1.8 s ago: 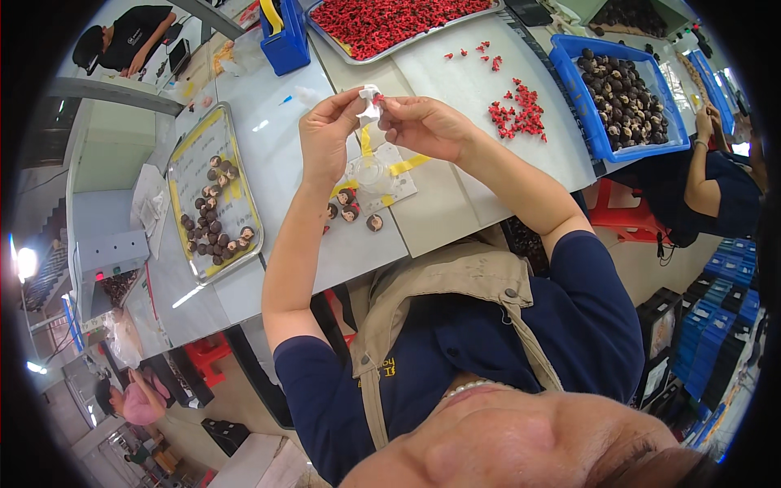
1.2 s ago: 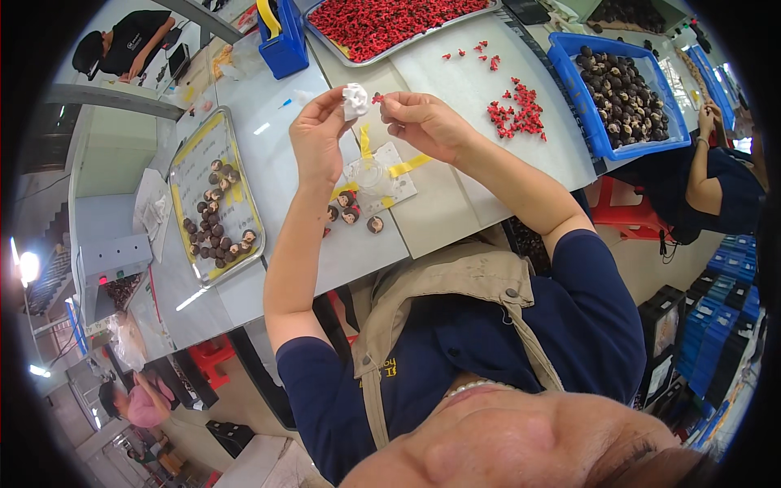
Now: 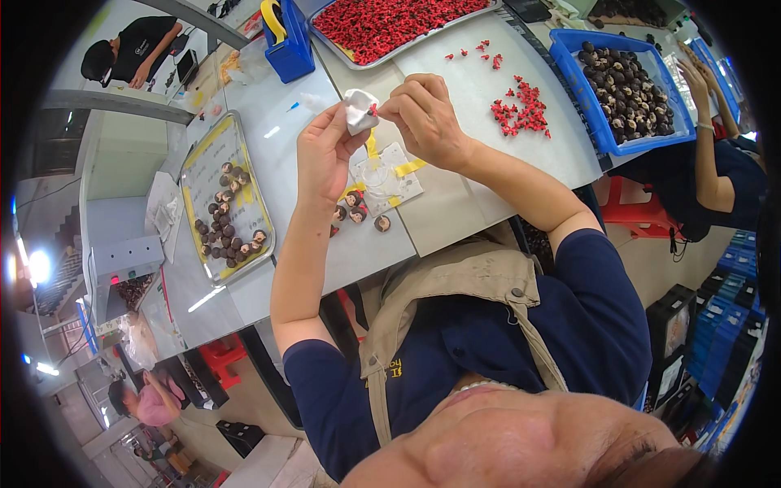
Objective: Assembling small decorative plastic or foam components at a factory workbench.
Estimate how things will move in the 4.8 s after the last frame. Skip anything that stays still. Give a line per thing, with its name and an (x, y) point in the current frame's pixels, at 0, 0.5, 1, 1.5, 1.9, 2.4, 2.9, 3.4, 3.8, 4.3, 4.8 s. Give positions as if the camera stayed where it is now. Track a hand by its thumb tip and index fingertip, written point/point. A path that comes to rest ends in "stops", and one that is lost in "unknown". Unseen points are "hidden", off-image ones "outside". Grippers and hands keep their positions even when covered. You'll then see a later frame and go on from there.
crumpled white tissue: (359, 110) (365, 120) (361, 84) (367, 90) (366, 92) (369, 92) (379, 96) (381, 113) (376, 113) (379, 106) (381, 92)
small red plastic bow: (373, 110) (371, 121) (374, 94) (378, 99) (381, 97) (385, 94) (389, 92) (384, 94) stops
left hand: (347, 110)/(352, 101) (361, 114)/(360, 101) (357, 89)/(347, 80) (362, 92)/(352, 87) (356, 94)/(350, 86) (362, 93)/(356, 80) (372, 97)/(374, 81) (377, 96)/(381, 87) (368, 96)/(373, 90) (374, 97)/(374, 93) (376, 95)/(376, 85)
right hand: (387, 112)/(389, 110) (384, 120)/(382, 116) (381, 112)/(383, 103) (388, 101)/(386, 88) (388, 102)/(385, 92) (393, 90)/(389, 87) (400, 81)/(395, 85) (396, 88)/(391, 89) (396, 88)/(386, 91) (393, 89)/(388, 94) (394, 94)/(394, 92)

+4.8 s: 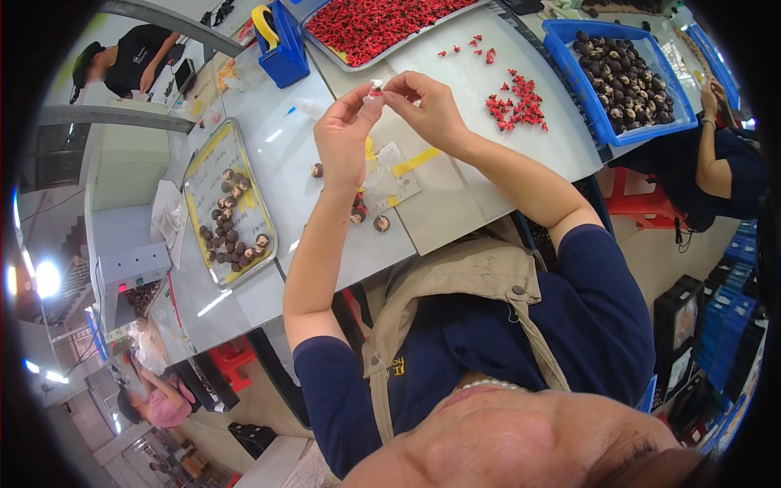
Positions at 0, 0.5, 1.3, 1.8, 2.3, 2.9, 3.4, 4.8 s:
crumpled white tissue: (375, 93) (381, 109) (382, 99) (381, 105) (378, 88) (387, 126) stops
small red plastic bow: (375, 93) (377, 95) hidden hidden (391, 79) (393, 87) (395, 158) (376, 162)
left hand: (369, 96)/(370, 86) (372, 100)/(373, 88) (371, 89)/(372, 84) (379, 93)/(377, 85) (372, 86)/(372, 75) (396, 230)/(389, 217) (391, 226)/(382, 216) (391, 233)/(392, 217)
right hand: (387, 95)/(388, 92) (389, 87)/(384, 88) (394, 77)/(392, 67) (390, 91)/(386, 84) (400, 71)/(395, 69) (401, 81)/(392, 82) (396, 152)/(399, 150) (377, 155)/(380, 150)

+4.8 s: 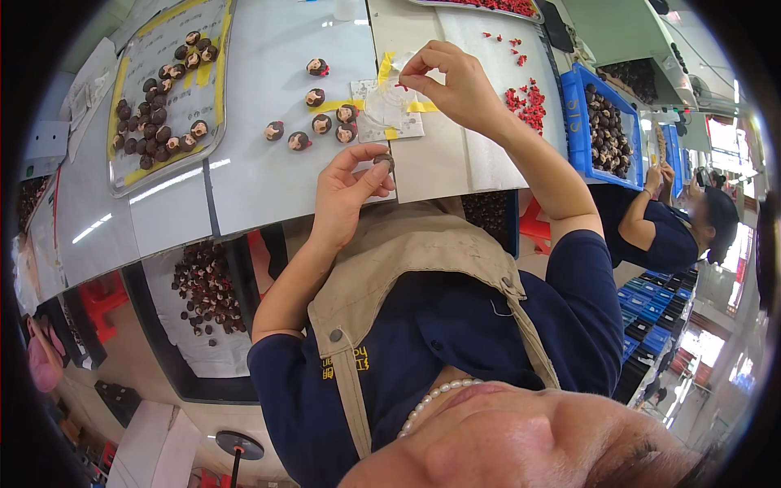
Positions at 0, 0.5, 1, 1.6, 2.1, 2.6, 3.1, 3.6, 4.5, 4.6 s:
small red plastic bow: (402, 85) (399, 88) (398, 113) (398, 146) (394, 155) (399, 160) (394, 160) (390, 158) (376, 148) (375, 148)
left hand: (383, 167)/(384, 150) (375, 162)/(382, 146) (371, 158)/(380, 140) (383, 161)/(382, 138) (385, 163)/(383, 142) (389, 168)/(386, 147) (390, 169)/(387, 148) (378, 162)/(382, 145) (364, 155)/(384, 144) (365, 155)/(385, 144)
right hand: (409, 79)/(412, 76) (410, 82)/(412, 81) (420, 92)/(403, 83) (407, 139)/(408, 136) (400, 148)/(404, 144) (405, 154)/(411, 154) (400, 158)/(410, 159) (402, 157)/(405, 158) (411, 53)/(412, 45) (410, 53)/(412, 45)

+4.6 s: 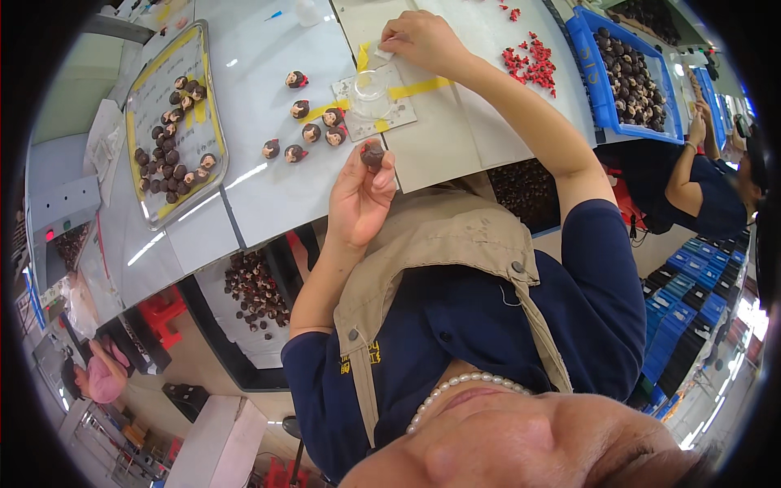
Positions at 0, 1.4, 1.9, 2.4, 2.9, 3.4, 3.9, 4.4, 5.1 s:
crumpled white tissue: (383, 50) (413, 51) stops
small red plastic bow: (365, 146) (397, 169) (397, 171) hidden hidden hidden hidden hidden hidden
brown-haired doll head: (372, 156) (397, 158) (395, 157) (280, 134) hidden hidden hidden hidden hidden
bunch of doll heads with red bows: (305, 126) (305, 126) (305, 126) (305, 126) (314, 132) (278, 171) (235, 241) (255, 290) (258, 281)
left hand: (356, 155)/(374, 140) (387, 166)/(379, 128) (385, 166)/(378, 132) (292, 141)/(279, 121) (304, 126)/(297, 120) (289, 186)/(279, 177) (217, 230)/(218, 219) (243, 299)/(242, 294) (278, 283)/(265, 278)
right hand: (386, 39)/(386, 30) (404, 172)/(388, 143) (399, 177)/(387, 149) (390, 181)/(373, 157) (361, 186)/(337, 160) (310, 170)/(290, 151) (218, 226)/(198, 210) (260, 306)/(244, 307) (344, 221)/(333, 219)

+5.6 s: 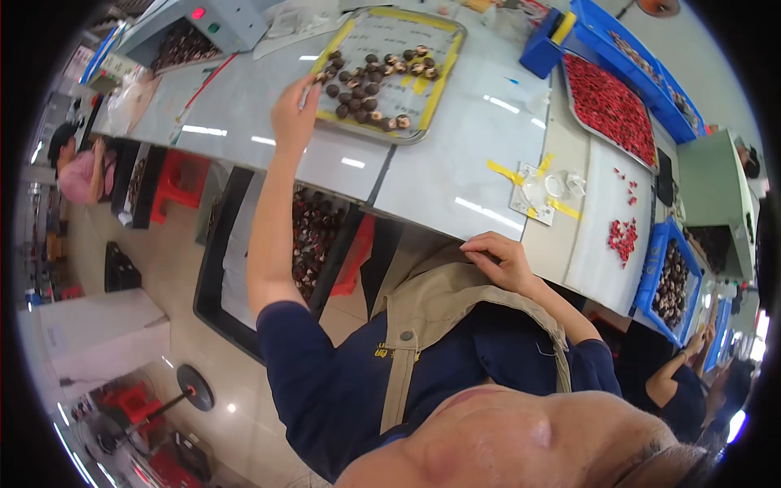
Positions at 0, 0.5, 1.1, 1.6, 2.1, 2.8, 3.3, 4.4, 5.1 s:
brown-haired doll head: hidden hidden (433, 123) (511, 199) (516, 206) (514, 207) (515, 206) (514, 208) (519, 217)
small red plastic bow: hidden hidden hidden hidden (579, 213) (562, 182) (558, 184) (558, 184) (527, 220)
left hand: (316, 89)/(310, 76) (364, 56)/(369, 47) (423, 105)/(435, 105) (505, 195)/(515, 185) (513, 215)/(517, 197) (511, 213)/(516, 196) (511, 213)/(516, 196) (513, 216)/(518, 196) (517, 220)/(521, 207)
right hand: (473, 254)/(467, 246) (569, 259)/(566, 249) (623, 180)/(624, 176) (619, 183)/(618, 177) (589, 204)/(587, 198) (566, 180)/(568, 180) (564, 184)/(566, 184) (566, 185)/(569, 186) (533, 217)/(535, 216)

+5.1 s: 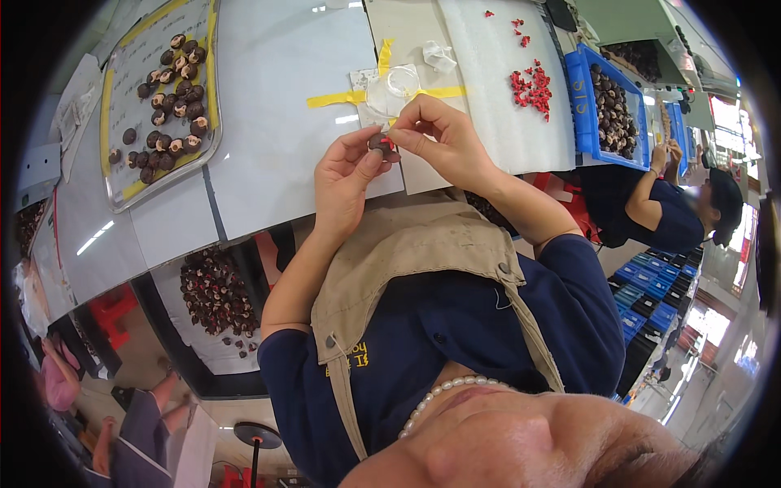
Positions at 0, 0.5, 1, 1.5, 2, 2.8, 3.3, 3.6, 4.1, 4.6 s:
brown-haired doll head: (379, 144) (383, 152) (380, 153) (386, 152) (275, 159) hidden hidden hidden hidden hidden
small red plastic bow: (390, 143) (395, 150) (387, 147) (389, 147) (281, 147) hidden hidden hidden hidden hidden
left hand: (378, 151)/(377, 128) (382, 159)/(381, 137) (382, 158)/(383, 137) (375, 152)/(383, 138) (292, 155)/(278, 135) (108, 156)/(101, 155) (74, 169)/(70, 173) (73, 143)/(76, 149) (78, 127)/(77, 139) (135, 29)/(127, 37)
right hand: (396, 135)/(399, 131) (400, 144)/(407, 139) (394, 149)/(400, 148) (396, 147)/(394, 141) (399, 153)/(394, 145) (385, 171)/(382, 167) (366, 180)/(365, 176) (367, 181)/(365, 174) (365, 186)/(365, 175) (369, 189)/(365, 174)

